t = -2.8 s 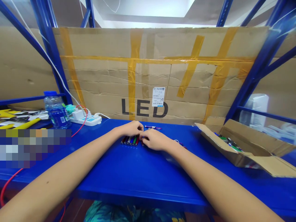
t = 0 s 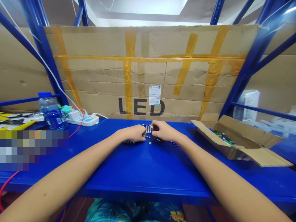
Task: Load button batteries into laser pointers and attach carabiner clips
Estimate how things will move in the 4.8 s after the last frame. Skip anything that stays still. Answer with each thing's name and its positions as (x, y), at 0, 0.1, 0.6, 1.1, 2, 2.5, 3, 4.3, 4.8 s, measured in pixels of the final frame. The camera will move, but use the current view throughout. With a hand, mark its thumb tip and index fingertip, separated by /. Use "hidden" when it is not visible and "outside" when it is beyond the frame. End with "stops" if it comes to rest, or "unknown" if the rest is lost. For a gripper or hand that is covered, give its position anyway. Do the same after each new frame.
red laser pointer: (155, 128) (156, 126) (153, 124) (156, 124) (155, 124) (156, 124) (156, 125) (150, 123) (143, 118)
silver button battery: (148, 137) (148, 137) (148, 137) (148, 137) (150, 123) (151, 123) hidden hidden hidden
silver button battery: (149, 137) (149, 137) (149, 137) (149, 137) (149, 137) (149, 137) (149, 137) (150, 124) hidden
silver button battery: (145, 136) (146, 136) (150, 121) hidden hidden hidden hidden hidden hidden
left hand: (144, 140)/(143, 140) (143, 139)/(142, 139) (149, 122)/(152, 123) (146, 127)/(148, 128) (149, 125)/(150, 124) (148, 125)/(151, 125) (148, 137)/(147, 140) (150, 125)/(150, 122) (144, 116)/(146, 115)
right hand: (155, 132)/(154, 131) (155, 131)/(154, 129) (152, 128)/(150, 127) (158, 127)/(155, 125) (156, 129)/(152, 127) (156, 128)/(153, 126) (158, 128)/(154, 127) (149, 128)/(150, 126) (151, 144)/(152, 143)

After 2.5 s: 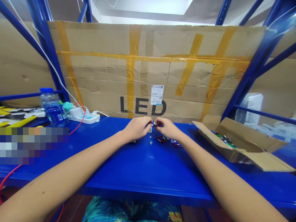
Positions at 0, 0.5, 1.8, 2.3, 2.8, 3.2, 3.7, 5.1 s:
red laser pointer: (157, 124) (157, 125) (151, 123) (144, 117) (147, 120) (148, 122) (149, 123) (149, 124)
silver end cap: (151, 142) (151, 142) (151, 142) (151, 143) (153, 120) (153, 121) (153, 123) (152, 124)
silver button battery: (150, 137) (150, 136) (151, 123) hidden hidden hidden hidden hidden
left hand: (150, 125)/(152, 124) (148, 137)/(148, 140) (151, 124)/(151, 122) (145, 115)/(147, 114) (150, 121)/(152, 120) (152, 123)/(153, 124) (150, 122)/(152, 126) (150, 124)/(150, 125)
right hand: (157, 128)/(154, 126) (160, 128)/(155, 127) (151, 128)/(151, 126) (152, 144)/(152, 143) (156, 120)/(157, 122) (154, 121)/(155, 123) (154, 123)/(155, 125) (152, 123)/(155, 126)

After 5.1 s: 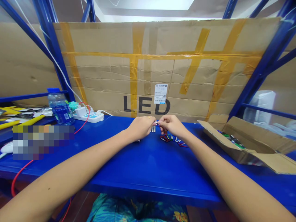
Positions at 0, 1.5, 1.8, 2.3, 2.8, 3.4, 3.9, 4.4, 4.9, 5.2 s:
red carabiner clip: (162, 130) (159, 123) (158, 123) (160, 122) (163, 122) (157, 128) hidden hidden hidden hidden
left hand: (154, 123)/(154, 124) (155, 122)/(154, 124) (155, 123)/(154, 124) (154, 123)/(156, 123) (152, 121)/(154, 120) (154, 116)/(154, 118) (154, 113)/(155, 118) (141, 104)/(147, 114) stops
right hand: (156, 122)/(159, 125) (157, 122)/(163, 124) (158, 123)/(161, 124) (160, 123)/(161, 125) (162, 117)/(162, 120) (156, 122)/(156, 127) (156, 123)/(161, 127) stops

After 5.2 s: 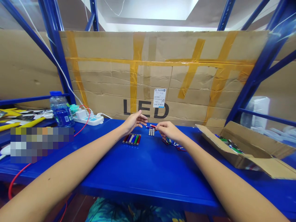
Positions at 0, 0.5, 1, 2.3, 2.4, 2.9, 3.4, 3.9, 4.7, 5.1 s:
red laser pointer: (154, 126) (155, 125) (155, 126) (155, 124) (155, 125) (155, 124) (154, 125) (152, 125) (152, 122) (152, 119)
left hand: (141, 109)/(147, 119) (143, 110)/(149, 118) (143, 111)/(150, 118) (141, 109)/(150, 118) (142, 109)/(150, 118) (143, 109)/(151, 119) (142, 109)/(151, 119) (153, 122)/(153, 124) (149, 121)/(149, 122) (149, 116)/(151, 119)
right hand: (156, 128)/(158, 131) (157, 127)/(159, 131) (157, 127)/(158, 131) (157, 123)/(158, 129) (156, 124)/(158, 130) (156, 123)/(159, 130) (156, 124)/(159, 130) (153, 124)/(156, 131) (158, 123)/(154, 124) (155, 121)/(153, 122)

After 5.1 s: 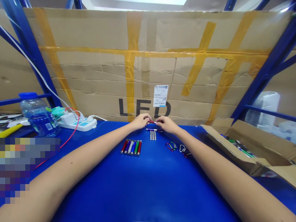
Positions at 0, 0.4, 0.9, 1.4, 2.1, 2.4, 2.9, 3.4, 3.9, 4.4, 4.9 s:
red laser pointer: (152, 121) (152, 124) (152, 123) (152, 124) (152, 129) stops
left hand: (149, 119)/(151, 121) (150, 124)/(151, 124) (148, 121)/(148, 123) (148, 123)/(149, 123) (149, 128)/(150, 129) (150, 130)/(151, 129) (150, 130)/(151, 129) (149, 128)/(151, 129) (148, 130)/(151, 129) (148, 129)/(151, 129) (144, 134)/(145, 136)
right hand: (156, 124)/(154, 125) (160, 125)/(157, 125) (159, 121)/(158, 124) (160, 123)/(158, 125) (160, 127)/(156, 128) (157, 129)/(153, 127) (157, 131)/(154, 129) (157, 131)/(153, 128) (159, 131)/(153, 128) (159, 131)/(153, 128) (151, 140)/(146, 142)

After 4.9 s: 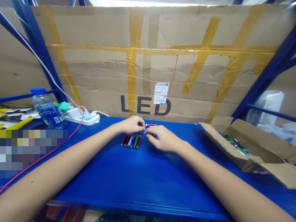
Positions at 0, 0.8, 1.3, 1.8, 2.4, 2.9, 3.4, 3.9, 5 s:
red laser pointer: (139, 142) (150, 138) (165, 129) (164, 129) (164, 131) (164, 132) (163, 132) (162, 131) (159, 130)
silver end cap: hidden (145, 135) (150, 146) stops
silver button battery: hidden hidden (151, 129) (151, 129) (151, 130) (149, 129) (144, 128) (143, 128) (156, 128)
left hand: (143, 129)/(144, 130) (144, 136)/(144, 139) (148, 132)/(150, 134) (149, 131)/(153, 134) (147, 130)/(151, 134) (145, 130)/(149, 133) (142, 127)/(147, 129) (141, 128)/(143, 131) (157, 128)/(160, 128)
right hand: (149, 134)/(145, 136) (154, 146)/(151, 144) (167, 131)/(164, 119) (166, 132)/(162, 122) (165, 133)/(161, 123) (164, 133)/(161, 123) (164, 133)/(160, 124) (163, 134)/(157, 128) (159, 132)/(158, 132)

